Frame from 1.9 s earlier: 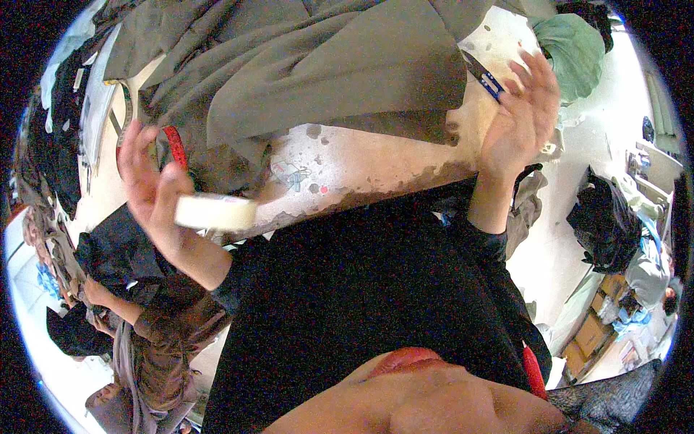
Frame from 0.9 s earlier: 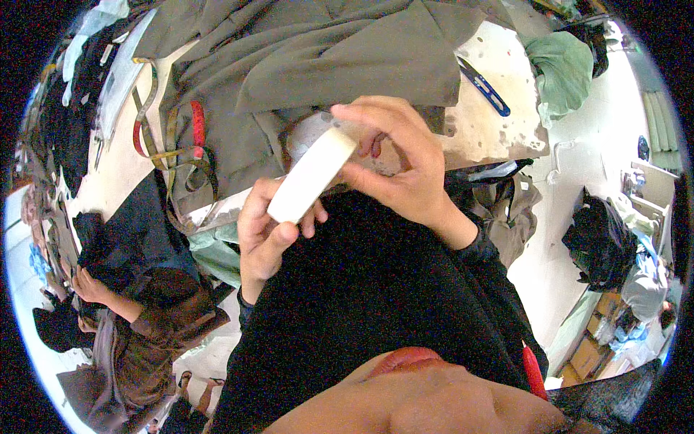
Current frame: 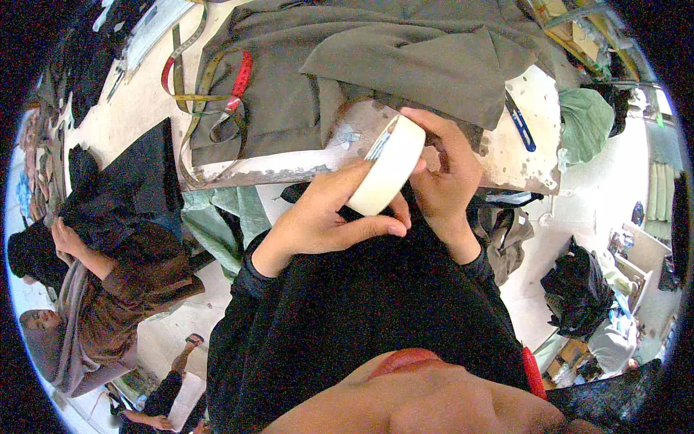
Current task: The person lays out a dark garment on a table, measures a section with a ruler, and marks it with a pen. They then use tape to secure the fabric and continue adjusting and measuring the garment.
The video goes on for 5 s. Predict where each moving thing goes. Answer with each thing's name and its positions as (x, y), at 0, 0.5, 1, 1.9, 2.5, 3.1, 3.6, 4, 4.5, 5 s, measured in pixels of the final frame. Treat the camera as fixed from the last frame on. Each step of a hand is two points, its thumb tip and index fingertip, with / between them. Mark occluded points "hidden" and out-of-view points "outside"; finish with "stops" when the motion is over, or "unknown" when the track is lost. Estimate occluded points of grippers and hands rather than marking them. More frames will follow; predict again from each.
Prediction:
roll of white masking tape: (387, 165) (343, 162) (314, 235) (342, 122) (341, 137) (330, 126) (311, 143) (313, 147) (311, 160) (250, 61)
left hand: (400, 233)/(413, 175) (360, 209)/(352, 165) (312, 240)/(328, 190) (357, 174)/(358, 126) (366, 189)/(366, 162) (334, 160)/(333, 138) (317, 176)/(315, 161) (316, 178)/(312, 182) (285, 160)/(300, 180) (265, 73)/(247, 75)
right hand: (400, 145)/(405, 112) (373, 198)/(380, 175) (344, 243)/(324, 218) (385, 152)/(386, 132) (387, 153)/(382, 148) (357, 154)/(357, 144) (337, 180)/(341, 160) (328, 181)/(326, 178) (328, 176)/(326, 174) (469, 123)/(473, 103)

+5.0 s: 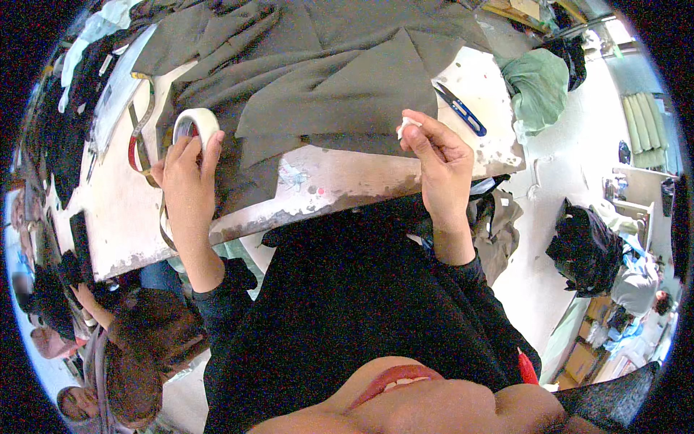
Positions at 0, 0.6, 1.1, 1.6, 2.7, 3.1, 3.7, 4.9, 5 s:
roll of white masking tape: (196, 131) (205, 134) (205, 134) (205, 134) (121, 162) (113, 167) stops
dark olive-grey garment: (309, 85) (309, 85) (309, 85) (283, 73) (290, 71) (309, 98) (323, 122) (329, 112) (330, 112)
multicoloured measuring tape: (141, 152) (141, 152) (141, 152) (141, 152) (162, 168) (112, 200) (129, 199) stops
blue thread snips: (461, 110) (461, 110) (461, 110) hidden (165, 102) (129, 119) stops
small piece of masking tape: (408, 127) (386, 91) (367, 110) (375, 112) hidden hidden hidden hidden hidden
left hand: (211, 140)/(198, 145) (338, 154)/(357, 123) (345, 161)/(360, 131) (369, 159)/(377, 129) (131, 175)/(122, 162) (149, 185)/(141, 166) (287, 190)/(301, 157) (207, 112)/(210, 88) (145, 127)/(132, 113)
right hand: (405, 131)/(404, 110) (390, 92)/(391, 72) (387, 98)/(391, 69) (336, 48)/(354, 7) (163, 89)/(172, 66) (361, 132)/(351, 91) (367, 121)/(347, 100) unknown

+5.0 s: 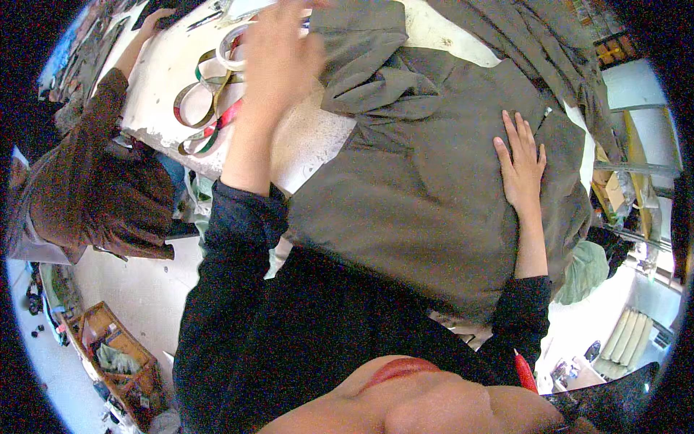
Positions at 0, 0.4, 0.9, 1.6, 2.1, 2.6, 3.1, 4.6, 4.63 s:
roll of white masking tape: (234, 47) outside (481, 138) (476, 164) (481, 152) (481, 155) (474, 149) (461, 172) (460, 170)
torn strip of masking tape: hidden hidden hidden hidden hidden hidden (472, 191) (471, 212) (471, 212)
left hand: (312, 47)/(317, 22) (330, 34)/(328, 28) (469, 177)/(471, 144) (467, 196)/(471, 162) (461, 172)/(474, 149) (442, 188)/(479, 155) (449, 180)/(473, 144) (454, 194)/(462, 185) (453, 194)/(463, 186)
right hand: (496, 141)/(506, 114) (502, 134)/(512, 113) (481, 167)/(504, 141) (503, 180)/(503, 176) (511, 168)/(514, 146) (499, 180)/(507, 169) (467, 207)/(486, 196) (471, 211)/(477, 205) (471, 211)/(478, 206)

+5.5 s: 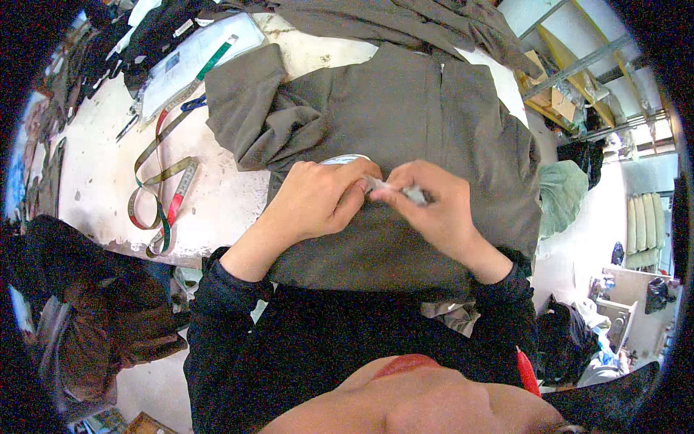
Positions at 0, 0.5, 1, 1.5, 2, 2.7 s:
roll of white masking tape: (347, 162) (335, 153) (358, 179) (334, 150) (361, 179) (353, 170)
torn strip of masking tape: (399, 191) (414, 184) (409, 193) (404, 202) (379, 196) hidden
left hand: (358, 186)/(375, 173) (372, 180)/(367, 168) (367, 182)/(372, 186) (368, 185)/(368, 177) (371, 190)/(373, 184) (341, 164)/(364, 163)
right hand: (379, 195)/(392, 188) (390, 179)/(384, 158) (383, 195)/(381, 183) (386, 190)/(380, 181) (379, 210)/(375, 209) (535, 291)/(548, 271)

